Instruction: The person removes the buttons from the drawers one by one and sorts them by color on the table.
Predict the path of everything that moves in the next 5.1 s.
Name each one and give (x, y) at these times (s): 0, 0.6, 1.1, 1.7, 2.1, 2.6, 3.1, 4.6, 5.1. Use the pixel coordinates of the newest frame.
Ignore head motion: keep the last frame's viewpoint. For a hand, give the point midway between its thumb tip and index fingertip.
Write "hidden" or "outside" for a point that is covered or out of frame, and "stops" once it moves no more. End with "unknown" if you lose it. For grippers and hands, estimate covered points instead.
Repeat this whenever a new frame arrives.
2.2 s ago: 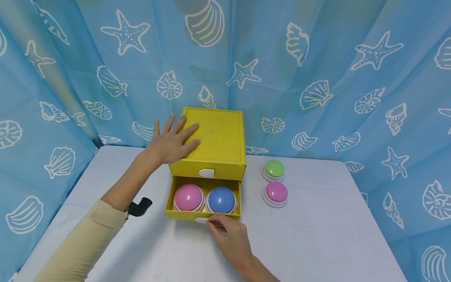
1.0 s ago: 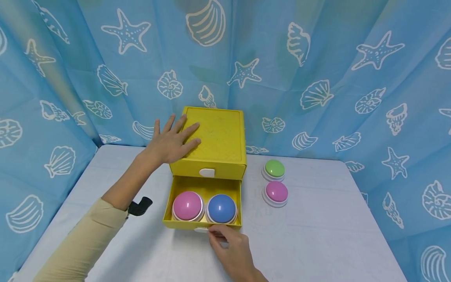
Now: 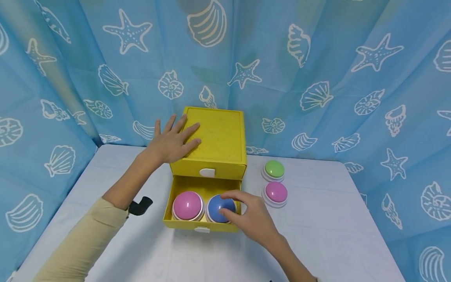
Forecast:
blue button with white base: (221, 208) (222, 209) (221, 209) (221, 205) (225, 198) (246, 194) (269, 205) (282, 223) (281, 222)
right hand: (223, 202) (222, 206) (225, 207) (224, 202) (229, 195) (249, 191) (271, 200) (283, 218) (282, 217)

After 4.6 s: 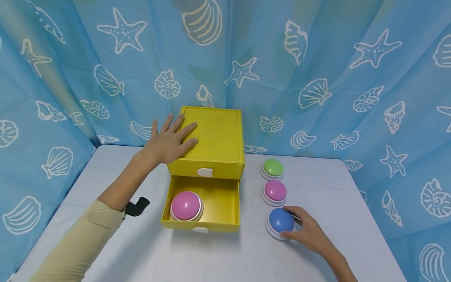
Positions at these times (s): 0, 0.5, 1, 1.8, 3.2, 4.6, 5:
pink button with white base: (186, 206) (186, 206) (186, 206) (186, 206) (186, 207) (211, 200) (229, 199)
right hand: (282, 216) (281, 216) (273, 204) (224, 197) (189, 203) (213, 196) (230, 194)

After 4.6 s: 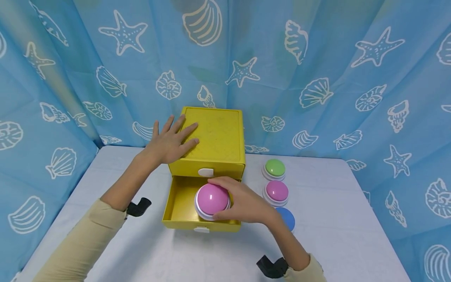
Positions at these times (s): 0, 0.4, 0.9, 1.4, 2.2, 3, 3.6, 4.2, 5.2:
pink button with white base: (212, 201) (230, 199) (262, 194) (293, 192) (308, 191) (304, 195) stops
right hand: (214, 196) (231, 194) (262, 190) (293, 189) (307, 188) (303, 191) (302, 190) (303, 184) (266, 201)

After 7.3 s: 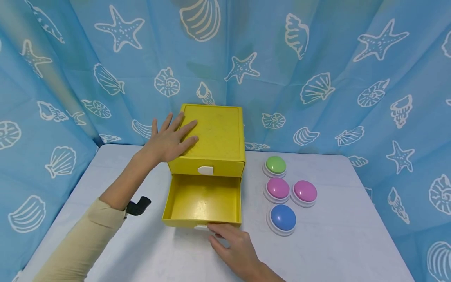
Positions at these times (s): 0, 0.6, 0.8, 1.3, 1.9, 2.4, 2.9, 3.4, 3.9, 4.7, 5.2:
yellow drawer with white handle: (203, 204) (204, 198) (204, 195) (206, 188) (206, 183) stops
right hand: (212, 229) (211, 214) (212, 208) (212, 194) (212, 184) (212, 182) (212, 190) (211, 196) (212, 195) (212, 195) (212, 202)

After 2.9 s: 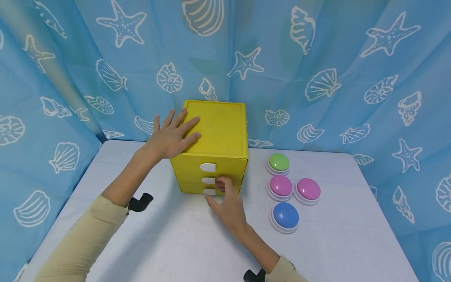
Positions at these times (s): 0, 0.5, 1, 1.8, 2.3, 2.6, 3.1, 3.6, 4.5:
yellow drawer with white handle: (209, 190) (209, 190) (209, 190) (209, 191) (208, 194) (207, 198) (207, 204) (206, 209) (206, 209)
right hand: (215, 187) (213, 193) (214, 193) (214, 193) (214, 200) (214, 206) (214, 218) (213, 231) (223, 217)

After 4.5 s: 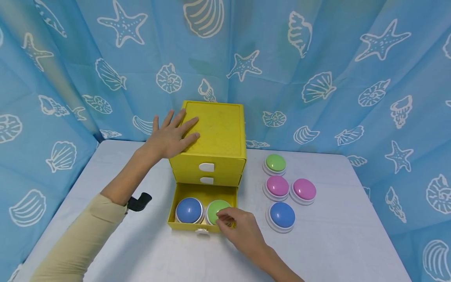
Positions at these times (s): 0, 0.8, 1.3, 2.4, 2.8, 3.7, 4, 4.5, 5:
green button with white base: (218, 211) (218, 211) (219, 213) (224, 204) (243, 201) (289, 174) (298, 167) (303, 163) (303, 165)
right hand: (221, 216) (221, 210) (223, 210) (228, 201) (246, 196) (291, 171) (299, 164) (304, 160) (304, 162)

